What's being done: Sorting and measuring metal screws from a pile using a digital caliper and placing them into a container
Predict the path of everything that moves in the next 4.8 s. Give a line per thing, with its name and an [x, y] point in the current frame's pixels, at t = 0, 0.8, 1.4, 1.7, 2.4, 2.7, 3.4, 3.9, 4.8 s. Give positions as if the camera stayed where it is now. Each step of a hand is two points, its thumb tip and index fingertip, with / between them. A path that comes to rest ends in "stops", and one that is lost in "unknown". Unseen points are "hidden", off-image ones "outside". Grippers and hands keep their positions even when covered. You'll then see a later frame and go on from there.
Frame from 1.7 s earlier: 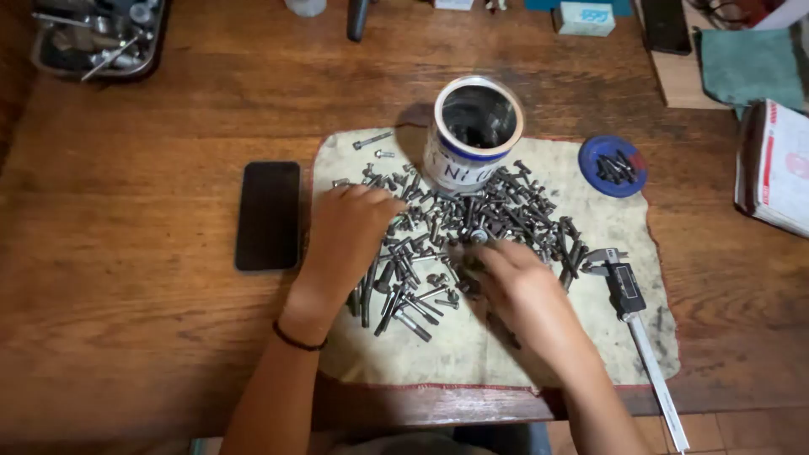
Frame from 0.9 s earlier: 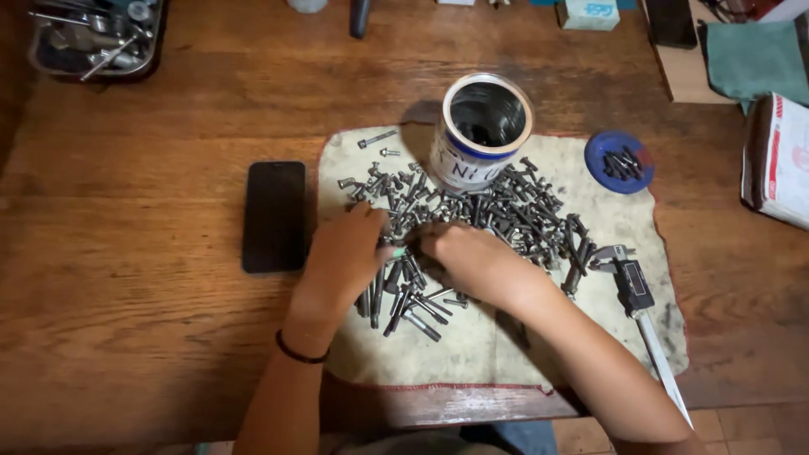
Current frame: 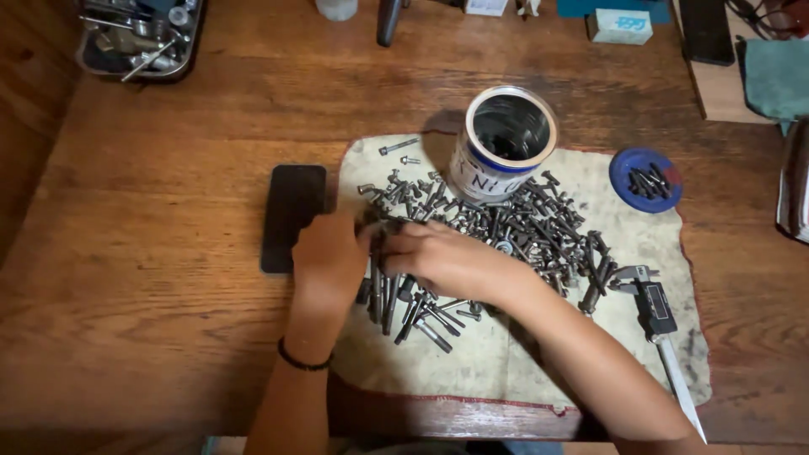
long steel bolt: [389, 306] [389, 306] [389, 306] [389, 306] [389, 306] [389, 306] [389, 306] [389, 306] [411, 254]
long thin dark bolt: hidden hidden hidden hidden [564, 97] [519, 122] hidden hidden hidden
bolt with a shiny round head: hidden hidden hidden hidden hidden hidden [426, 201] [526, 104] hidden
left hand: [368, 227]/[351, 234] [407, 253]/[385, 230] [519, 159]/[523, 138] [438, 195]/[438, 187] [368, 203]/[382, 214] [380, 218]/[378, 225] [414, 203]/[417, 186] [384, 261]/[403, 239] [351, 214]/[358, 201]
right hand: [418, 273]/[393, 271] [528, 133]/[537, 99] [554, 272]/[557, 242] [569, 240]/[575, 233] [589, 99]/[589, 84] [519, 132]/[516, 117] [432, 218]/[428, 182] [525, 111]/[526, 81] [448, 250]/[421, 239]

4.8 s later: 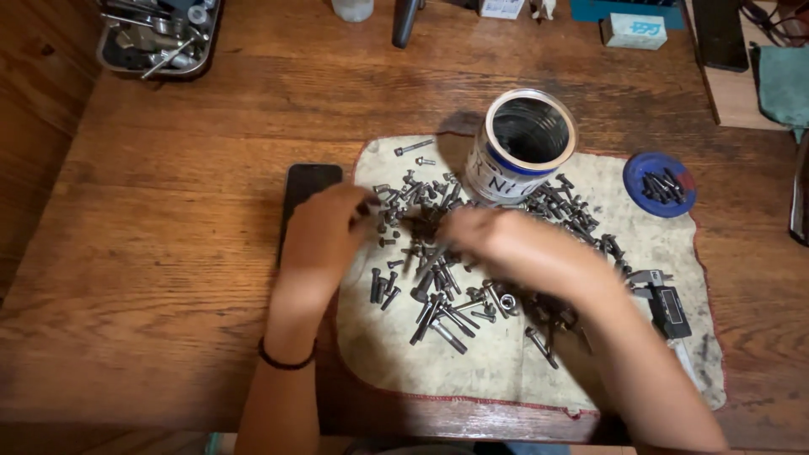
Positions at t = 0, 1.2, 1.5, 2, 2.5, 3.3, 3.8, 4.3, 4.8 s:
small bunch of dark screws: hidden [361, 240] [361, 150] [376, 280] [340, 307] [361, 312] hidden hidden hidden
left hand: [370, 221]/[378, 208] [365, 256]/[369, 231] [363, 166]/[363, 141] [340, 259]/[353, 254] [290, 286]/[331, 240] [341, 280]/[343, 238] [590, 83]/[606, 47] [518, 117]/[510, 51] [406, 216]/[362, 151]
right hand: [471, 259]/[443, 248] [401, 315]/[392, 301] [410, 284]/[409, 281] [411, 237]/[404, 217] [403, 286]/[381, 266] [419, 289]/[392, 279] [415, 282]/[410, 274] [419, 284]/[426, 290] [529, 139]/[543, 104]

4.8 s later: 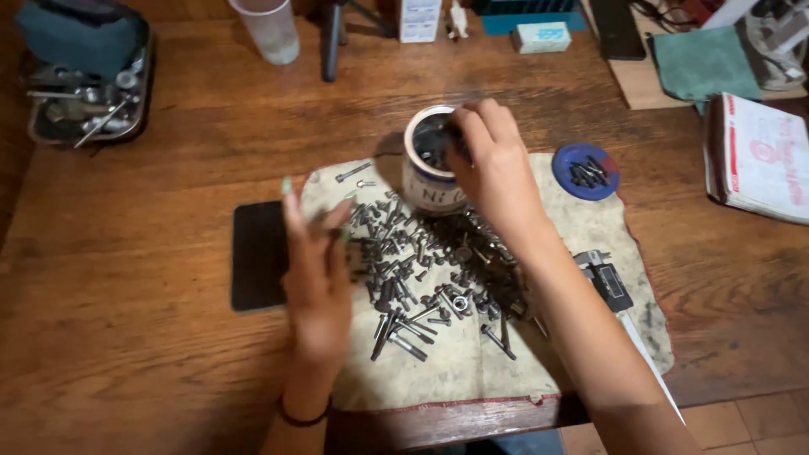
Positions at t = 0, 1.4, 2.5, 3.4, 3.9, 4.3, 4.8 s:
digital caliper: [619, 303] [619, 303] [619, 303] [619, 303] [619, 303] [633, 319] [655, 316]
dark socket-head bolt: hidden [417, 212] [460, 146] hidden hidden hidden hidden
left hand: [341, 239]/[285, 186] [402, 256]/[383, 219] [394, 247]/[384, 225] [407, 269]/[410, 246] [450, 302]/[464, 297] [453, 301]/[460, 284] [462, 304]/[466, 286]
right hand: [451, 149]/[453, 116] [425, 207]/[420, 195] [470, 146]/[473, 133] [507, 243]/[488, 177] [625, 339]/[660, 324] [626, 351]/[647, 337] [651, 345]/[654, 337]

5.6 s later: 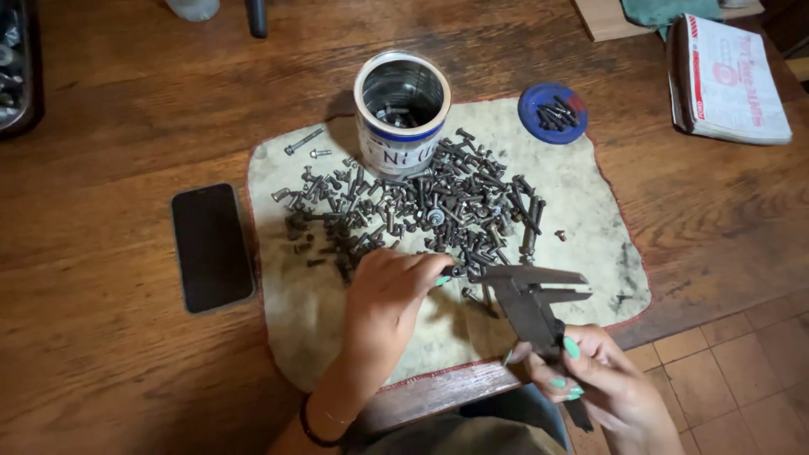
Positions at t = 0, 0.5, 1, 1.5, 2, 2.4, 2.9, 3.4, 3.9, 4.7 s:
digital caliper: [540, 329] [569, 298] [560, 277] [557, 280] [553, 277] [554, 279] [554, 281] [552, 283] [536, 281] [526, 284]
dark round-head screw: [450, 270] [449, 267] [461, 275] [454, 271] [457, 272] [454, 271] [454, 273] [455, 274] [457, 283] [457, 287]
left hand: [427, 270]/[445, 262] [437, 274]/[441, 259] [449, 283]/[454, 266] [446, 277]/[445, 262] [448, 281]/[451, 262] [448, 277]/[447, 262] [447, 278]/[448, 265] [449, 278]/[447, 267] [448, 285]/[448, 274] [450, 283]/[450, 278]
right hand: [571, 356]/[515, 358] [572, 338]/[574, 303] [561, 303]/[589, 277] [555, 307]/[586, 287] [550, 304]/[581, 285] [552, 302]/[576, 300] [550, 304]/[578, 289] [548, 307]/[576, 289] [533, 316]/[552, 295] [519, 315]/[538, 299]

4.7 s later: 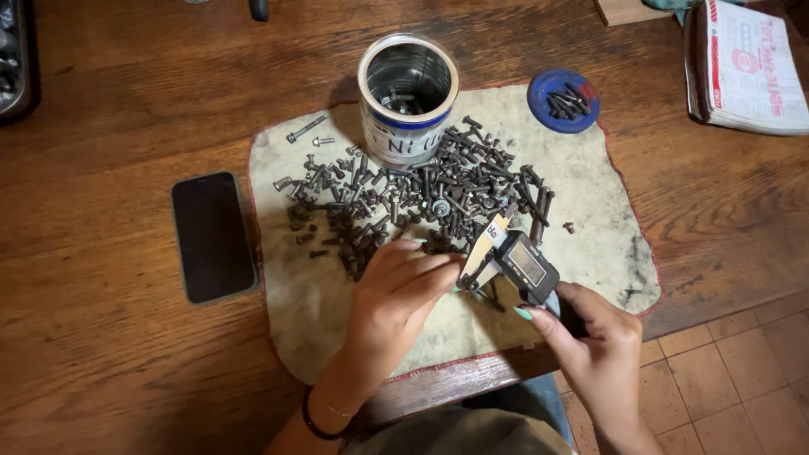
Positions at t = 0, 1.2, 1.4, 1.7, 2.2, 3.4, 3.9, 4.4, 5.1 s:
digital caliper: [536, 278] [613, 242] [634, 242] stops
dark round-head screw: [465, 281] [427, 209] hidden hidden hidden hidden hidden hidden hidden
dark screw: hidden hidden hidden hidden hidden hidden hidden [532, 82] [482, 78]
left hand: [458, 277]/[458, 272] [418, 227]/[424, 209] [421, 116]/[420, 97] [425, 117]/[421, 77] [348, 290]/[376, 275] [356, 256]/[357, 234] [411, 69]/[391, 17] [338, 218]/[325, 202] [349, 189]/[361, 189]
right hand: [528, 310]/[548, 293] [602, 272]/[618, 267] [619, 260]/[638, 280] [611, 260]/[655, 253] [448, 280]/[414, 236] [461, 178]/[428, 157] [408, 234]/[406, 253] [532, 100]/[520, 84] [488, 93]/[477, 51]

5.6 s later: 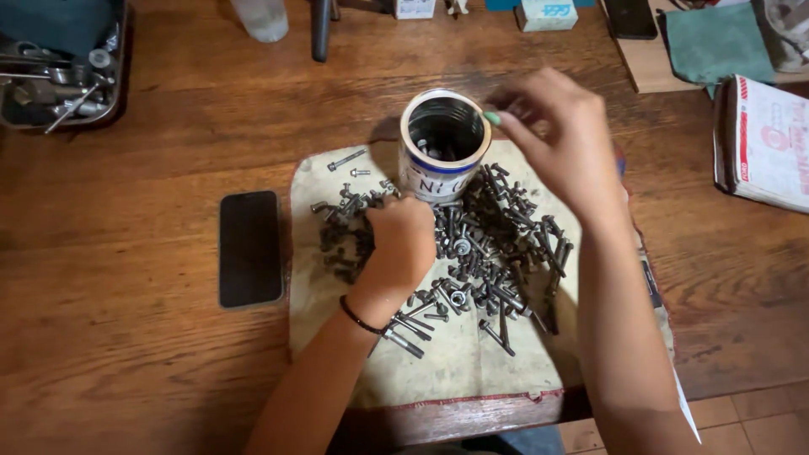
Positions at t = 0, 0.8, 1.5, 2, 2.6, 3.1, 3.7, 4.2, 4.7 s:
large silver-headed bolt: hidden [506, 173] [461, 116] hidden hidden hidden hidden hidden hidden
short black screw: hidden hidden hidden hidden [462, 257] [466, 302] [449, 303] [449, 310] [452, 311]
long black bolt: hidden hidden hidden hidden hidden hidden hidden [552, 345] [443, 334]
left hand: [411, 216]/[409, 218] [501, 169]/[509, 152] [460, 140]/[462, 106] [430, 260]/[445, 261] [429, 329]/[436, 300] [445, 309]/[441, 288] [440, 283]/[463, 257] [440, 286]/[471, 261] [412, 285]/[469, 257]
right hand: [494, 119]/[489, 100] [458, 222]/[468, 194] [487, 102]/[499, 90] [511, 198]/[501, 169] [477, 269]/[478, 260] [508, 307]/[488, 288] [555, 271]/[568, 279] [533, 341]/[527, 345] [557, 279]/[567, 289]

